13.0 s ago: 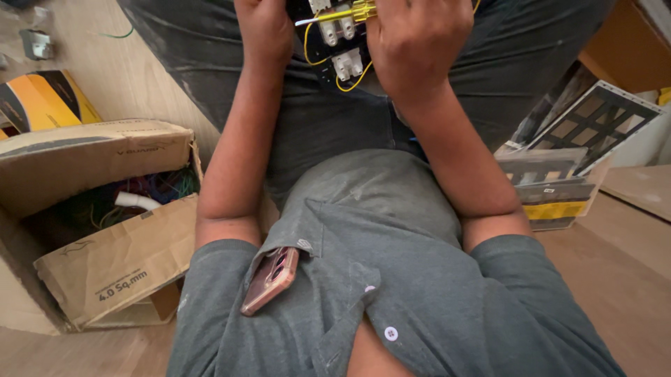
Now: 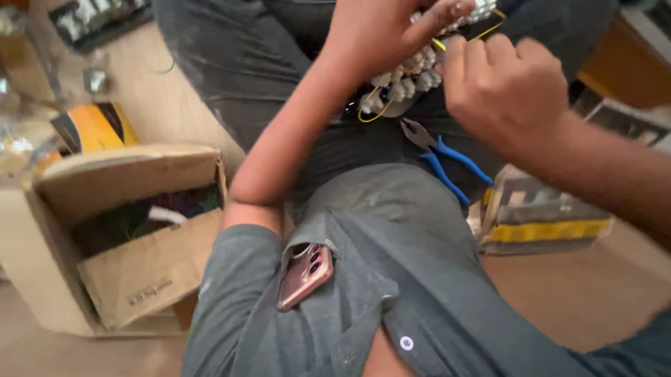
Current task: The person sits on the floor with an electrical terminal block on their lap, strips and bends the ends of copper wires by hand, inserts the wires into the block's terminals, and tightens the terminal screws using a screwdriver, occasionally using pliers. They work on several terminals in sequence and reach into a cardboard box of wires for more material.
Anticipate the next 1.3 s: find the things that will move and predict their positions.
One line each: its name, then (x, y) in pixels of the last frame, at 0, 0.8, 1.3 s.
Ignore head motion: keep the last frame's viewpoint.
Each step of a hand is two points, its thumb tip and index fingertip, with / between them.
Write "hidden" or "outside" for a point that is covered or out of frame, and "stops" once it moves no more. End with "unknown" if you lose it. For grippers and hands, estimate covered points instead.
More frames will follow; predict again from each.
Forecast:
black switch panel with white terminals and yellow wires: (419, 61) (456, 60) (459, 71)
yellow screwdriver: (451, 54) (487, 108) (487, 110)
left hand: (469, 19)/(442, 20) (528, 78)/(469, 59) (516, 83)/(486, 49)
right hand: (457, 71)/(478, 72) (485, 109)/(494, 104) (496, 111)/(485, 110)

